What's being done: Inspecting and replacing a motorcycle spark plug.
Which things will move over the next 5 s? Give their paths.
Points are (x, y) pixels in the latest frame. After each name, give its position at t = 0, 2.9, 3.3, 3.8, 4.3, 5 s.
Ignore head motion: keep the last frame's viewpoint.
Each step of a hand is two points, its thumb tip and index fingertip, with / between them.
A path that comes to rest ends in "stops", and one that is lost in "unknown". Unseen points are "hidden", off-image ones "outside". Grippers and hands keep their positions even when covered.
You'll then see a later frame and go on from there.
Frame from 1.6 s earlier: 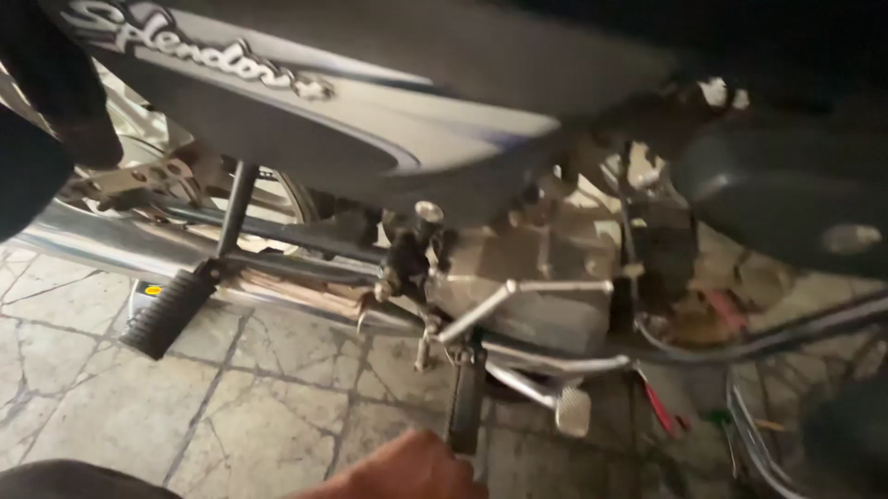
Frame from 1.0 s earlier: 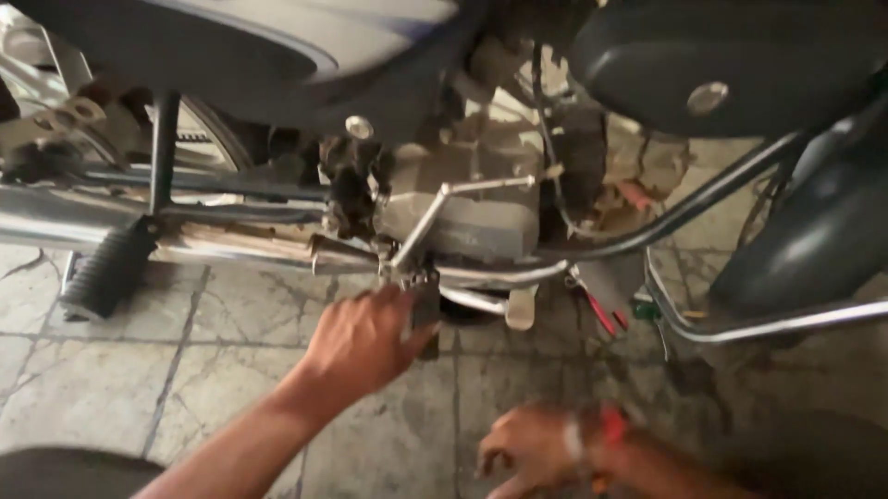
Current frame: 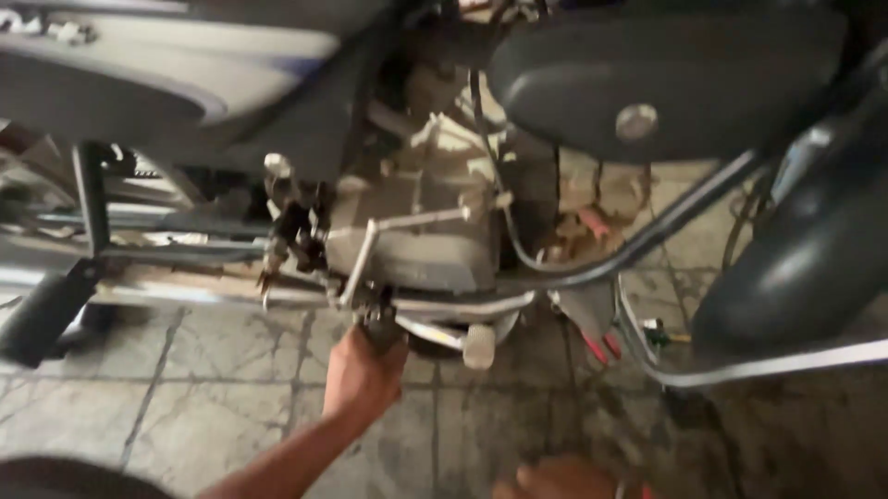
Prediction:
red-orange spark plug cap: (594, 222) (594, 222) (594, 222) (609, 218) (611, 226) (611, 231)
left hand: (404, 342)/(389, 348) outside (465, 347)/(411, 335) (426, 362)/(371, 357) (421, 366)/(373, 356) (417, 374)/(366, 349)

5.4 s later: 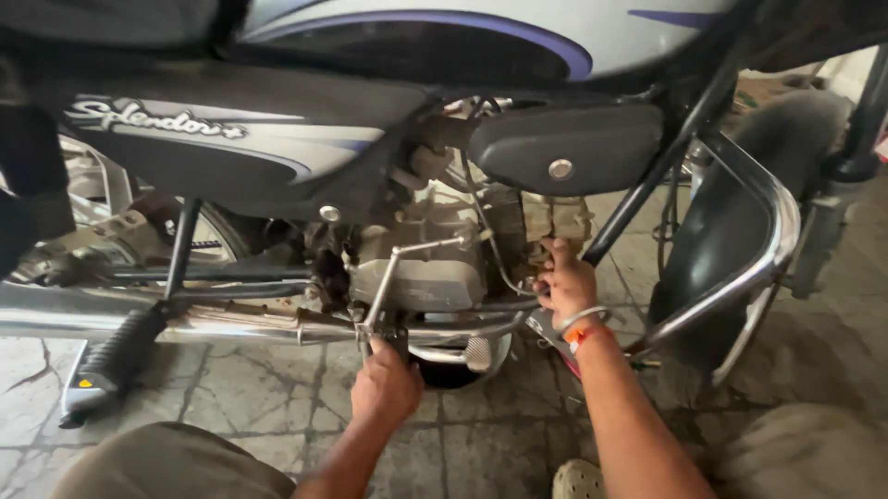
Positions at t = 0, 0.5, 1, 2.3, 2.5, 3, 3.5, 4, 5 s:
steel ring spanner: (545, 338) (545, 338) (545, 338) (545, 338) (545, 338) (550, 361) (535, 380) (534, 350) (498, 278)
red-orange spark plug cap: (551, 252) (551, 248) (553, 254) (546, 281) stops
left hand: (415, 366)/(381, 351) (418, 358)/(380, 348) (412, 356)/(381, 344) (417, 352)/(385, 341) (417, 354)/(389, 339) (412, 354)/(385, 340) (421, 354)/(389, 340) (422, 351)/(388, 345) (446, 331)/(400, 313)
right hand: (559, 242)/(538, 247) (564, 236)/(551, 240) (567, 247)/(558, 255) (567, 379)/(566, 391) (568, 357)/(582, 355) (536, 307)/(546, 326) (529, 372)/(536, 365) (546, 311)/(540, 311) (531, 248)/(530, 248)

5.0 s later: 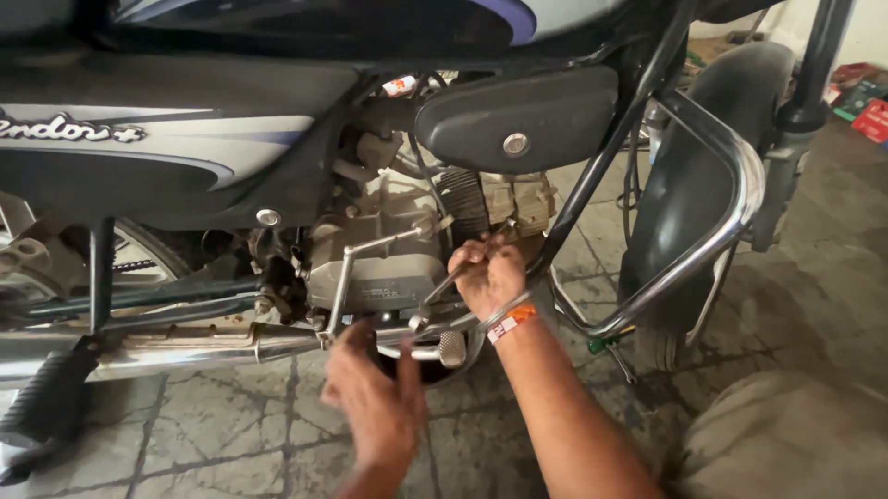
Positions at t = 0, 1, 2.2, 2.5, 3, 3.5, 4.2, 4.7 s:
steel ring spanner: (459, 274) (474, 283) (476, 302) (475, 308) (458, 287) (474, 295) (468, 302) (464, 261)
left hand: (404, 344)/(348, 332) (463, 368)/(422, 327) (465, 357)/(464, 350) (449, 358)/(461, 361) (446, 390)/(431, 353) (455, 376)/(430, 339) (433, 398)/(416, 364) (435, 399)/(426, 367)
right hand: (492, 239)/(491, 239) (399, 287)/(422, 321) (484, 253)/(492, 261) (492, 245)/(482, 264) (501, 236)/(489, 247) (499, 252)/(484, 266) (489, 248)/(479, 261) (498, 230)/(502, 238)

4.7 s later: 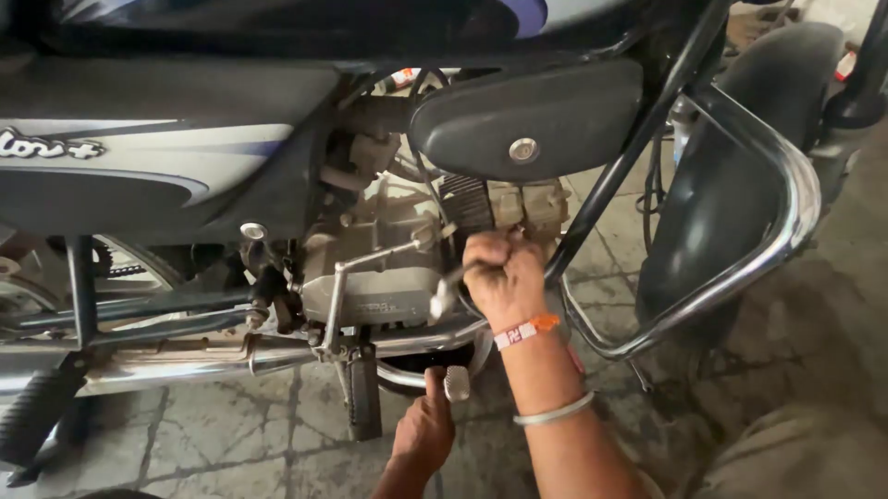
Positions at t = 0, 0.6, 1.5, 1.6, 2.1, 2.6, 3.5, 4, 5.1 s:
steel ring spanner: (475, 268) (463, 259) (477, 311) (475, 309) (458, 278) (467, 299) (471, 300) (465, 269) (449, 271)
left hand: (443, 410)/(434, 375) (442, 407)/(428, 363) (436, 410)/(424, 368) (437, 411)/(426, 369) (439, 415)/(430, 370) (440, 411)/(421, 369) (436, 407)/(421, 362) (438, 405)/(430, 364) (433, 408)/(421, 362)
right hand: (511, 233)/(515, 243) (508, 225)/(511, 237) (503, 262)/(483, 269) (507, 262)/(484, 266) (500, 239)/(508, 247) (502, 260)/(494, 267) (500, 250)/(497, 260) (501, 237)/(509, 242) (497, 240)/(491, 248)

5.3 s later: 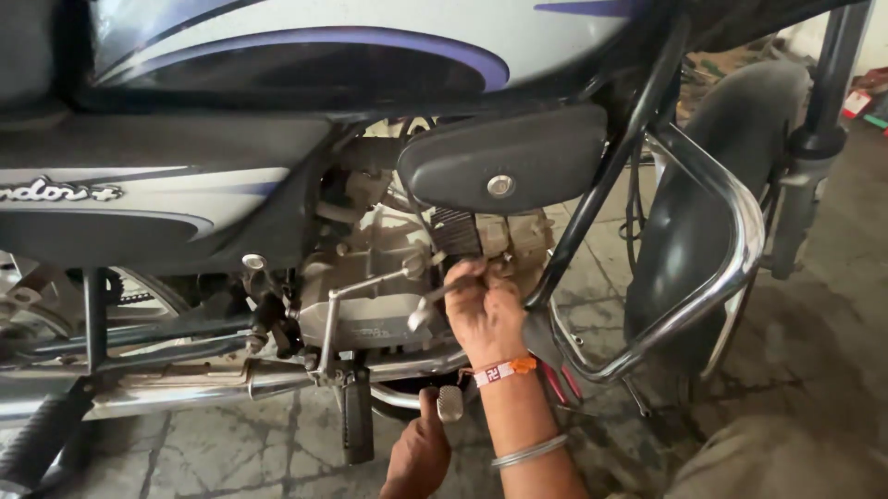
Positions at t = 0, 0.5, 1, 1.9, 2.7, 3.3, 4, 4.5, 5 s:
steel ring spanner: (457, 286) (480, 332) (476, 329) (485, 331) (488, 331) (489, 335) (505, 451) outside outside
left hand: (436, 433)/(429, 391) (433, 430)/(429, 390) (431, 429)/(422, 389) (436, 431)/(421, 388) (434, 431)/(422, 387) (434, 437)/(416, 389) (472, 496)/(475, 465) (397, 441)/(386, 436) (415, 417)/(401, 414)
right hand: (491, 262)/(494, 268) (505, 285)/(484, 298) (489, 277)/(475, 291) (500, 284)/(488, 290) (496, 284)/(486, 288) (504, 277)/(488, 293) (505, 383)/(499, 389) (513, 332)/(508, 342) (502, 253)/(495, 262)

